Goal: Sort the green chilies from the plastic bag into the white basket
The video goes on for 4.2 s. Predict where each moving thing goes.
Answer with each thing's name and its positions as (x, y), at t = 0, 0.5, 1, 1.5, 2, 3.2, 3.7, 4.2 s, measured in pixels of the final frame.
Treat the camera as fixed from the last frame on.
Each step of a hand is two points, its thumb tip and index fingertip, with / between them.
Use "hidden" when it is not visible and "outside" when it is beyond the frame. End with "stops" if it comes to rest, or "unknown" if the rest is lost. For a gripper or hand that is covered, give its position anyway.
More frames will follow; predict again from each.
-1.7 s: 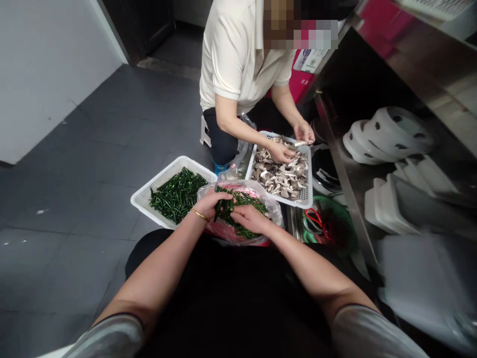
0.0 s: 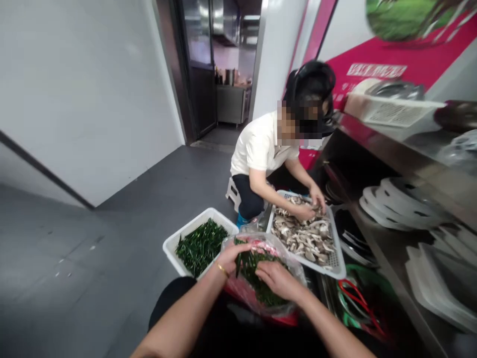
handful of green chilies: (241, 259) (196, 235) hidden hidden hidden hidden hidden hidden
handful of green chilies: hidden hidden hidden hidden hidden (263, 255) (269, 254) (247, 230)
left hand: (255, 244)/(252, 243) (207, 227)/(201, 228) (203, 228)/(200, 229) (252, 253)/(253, 253) (253, 243)/(254, 246) (268, 257)/(269, 260) (273, 265)/(270, 271) (257, 232)/(251, 235)
right hand: (258, 269)/(261, 280) (271, 267)/(278, 274) (281, 273)/(285, 277) (257, 250)/(256, 249) (274, 266)/(269, 262) (266, 244)/(270, 255) (273, 247)/(277, 258) (263, 252)/(262, 253)

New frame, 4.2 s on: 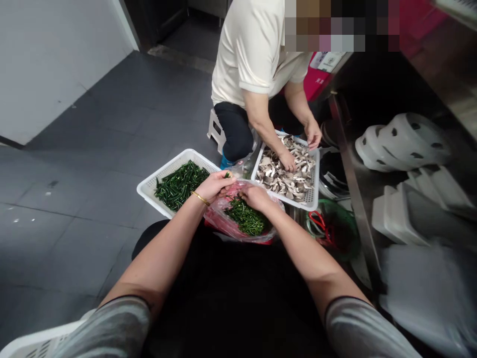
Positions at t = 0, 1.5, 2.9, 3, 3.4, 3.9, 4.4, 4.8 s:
handful of green chilies: (227, 177) (233, 188) (221, 178) (224, 179) (234, 191) (224, 181) (237, 194) (230, 191)
left hand: (239, 179)/(232, 182) (246, 189)/(242, 196) (238, 183)/(227, 184) (241, 187)/(232, 187) (245, 197)/(243, 196) (238, 184)/(232, 185) (248, 204)/(247, 203) (240, 193)/(241, 195)
right hand: (243, 196)/(242, 197) (251, 200)/(248, 196) (243, 193)/(243, 194) (244, 191)/(245, 193) (246, 189)/(249, 193) (243, 191)/(242, 192) (250, 204)/(250, 205) (247, 213)/(248, 214)

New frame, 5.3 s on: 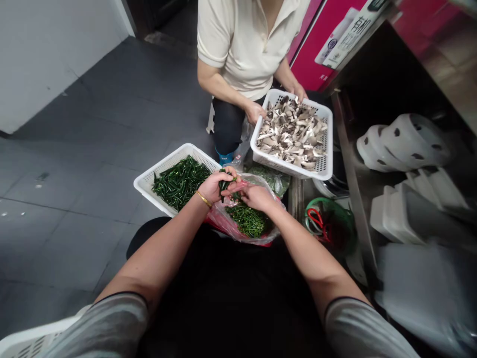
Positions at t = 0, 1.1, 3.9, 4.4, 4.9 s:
handful of green chilies: (224, 183) (233, 196) hidden hidden hidden
left hand: (234, 180)/(234, 178) (250, 202)/(238, 204) (239, 191)/(227, 168) (220, 183)/(219, 183) (226, 187)/(225, 188)
right hand: (243, 198)/(242, 199) (250, 191)/(250, 198) (278, 219)/(276, 216) (291, 200)/(286, 199) (295, 211)/(298, 194)

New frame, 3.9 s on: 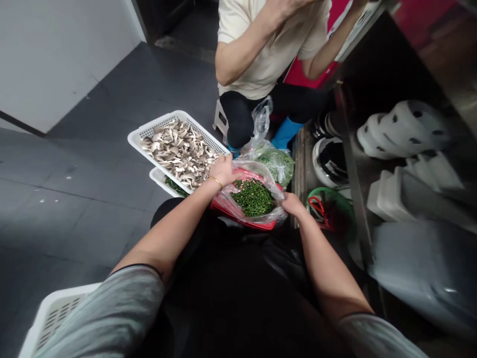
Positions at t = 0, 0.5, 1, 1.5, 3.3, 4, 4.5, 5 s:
handful of green chilies: hidden hidden hidden hidden hidden (249, 211) (234, 194) (248, 209)
left hand: (241, 174)/(231, 155) (225, 168)/(224, 169) (231, 171)/(229, 174) (239, 195)/(241, 195) (261, 178)/(254, 183) (257, 205)/(252, 213) (244, 189)/(240, 191) (260, 205)/(250, 212)
right hand: (278, 202)/(277, 200) (288, 181)/(285, 181) (293, 192)/(296, 178) (257, 201)/(261, 199) (271, 210)/(269, 209) (254, 221)/(256, 229) (258, 198)/(261, 199) (252, 221)/(252, 227)

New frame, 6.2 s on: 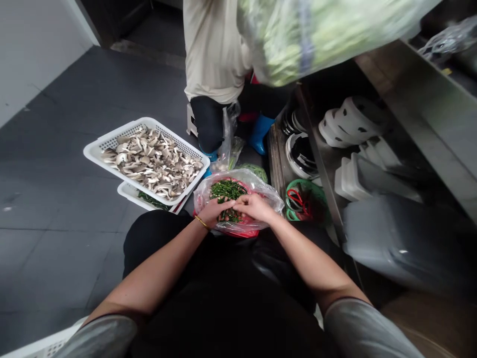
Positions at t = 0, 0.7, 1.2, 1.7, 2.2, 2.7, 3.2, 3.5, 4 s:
handful of green chilies: (225, 211) (223, 211) (223, 214) (217, 212) (217, 199) (226, 208) (218, 204) stops
left hand: (236, 201)/(231, 203) (236, 202)/(234, 205) (237, 209)/(230, 213) (226, 202)/(224, 201) (228, 193)/(222, 196) (239, 203)/(234, 203) (224, 191)/(223, 194) (224, 194)/(223, 192) (228, 195)/(226, 197)
right hand: (239, 203)/(241, 208) (246, 206)/(247, 214) (233, 202)/(239, 209) (243, 203)/(241, 203) (243, 202)/(245, 202) (242, 212)/(243, 211) (235, 208)/(239, 211) (233, 189)/(234, 191) (233, 199)/(233, 196)

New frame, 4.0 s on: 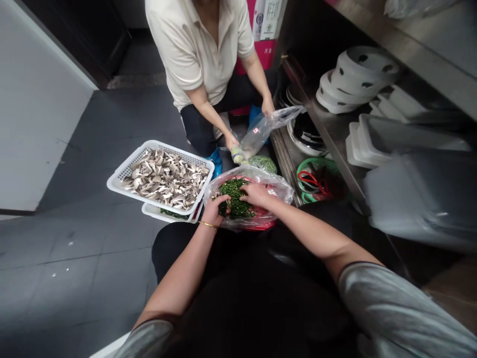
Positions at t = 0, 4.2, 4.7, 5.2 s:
empty white plastic basket: (110, 349) (142, 282) (160, 272) (160, 272)
left hand: (230, 195)/(229, 197) (137, 331)/(130, 334) unknown
right hand: (238, 196)/(239, 193) (172, 281)/(176, 262) (163, 282)/(170, 264) (202, 235)/(203, 235)

